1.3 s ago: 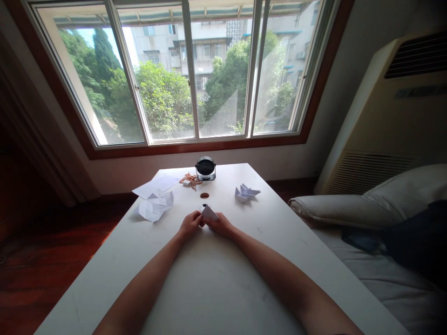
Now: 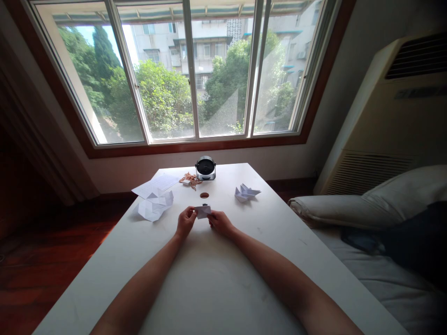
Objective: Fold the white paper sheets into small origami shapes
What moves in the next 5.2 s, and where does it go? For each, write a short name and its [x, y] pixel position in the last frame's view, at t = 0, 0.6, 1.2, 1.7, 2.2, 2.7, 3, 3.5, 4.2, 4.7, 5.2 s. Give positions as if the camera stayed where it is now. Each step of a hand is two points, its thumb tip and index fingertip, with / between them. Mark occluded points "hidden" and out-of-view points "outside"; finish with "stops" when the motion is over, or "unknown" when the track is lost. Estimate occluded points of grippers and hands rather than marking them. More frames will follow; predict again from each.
small folded white paper: [203, 212] [205, 211] [205, 212] [205, 213] [205, 212] [205, 215] [204, 219] [204, 220] stops
left hand: [198, 211]/[198, 212] [200, 212]/[202, 211] [201, 213]/[203, 216] [202, 213]/[201, 213] [203, 214]/[202, 211] [203, 214]/[203, 213] [203, 215]/[203, 215] [204, 216]/[204, 217] stops
right hand: [209, 217]/[209, 222] [210, 212]/[208, 212] [210, 212]/[209, 214] [208, 213]/[208, 214] [209, 213]/[208, 208] [208, 214]/[206, 211] [208, 216]/[205, 214] stops

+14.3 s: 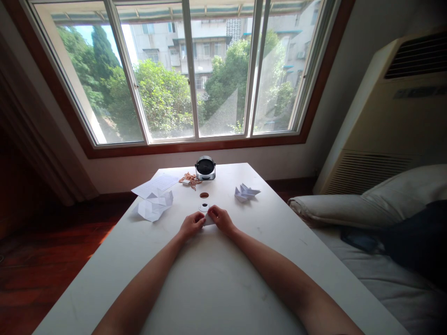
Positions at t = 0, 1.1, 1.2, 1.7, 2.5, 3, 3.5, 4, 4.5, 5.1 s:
small folded white paper: [208, 220] [206, 214] [206, 213] [205, 211] [205, 210] [205, 209] [207, 209] [206, 212] stops
left hand: [206, 219]/[206, 220] [204, 217]/[201, 224] [204, 216]/[201, 222] [203, 215]/[202, 222] [203, 215]/[202, 221] [201, 213]/[201, 218] [201, 216]/[201, 206] [203, 216]/[204, 210] [202, 213]/[202, 217] [202, 213]/[202, 219]

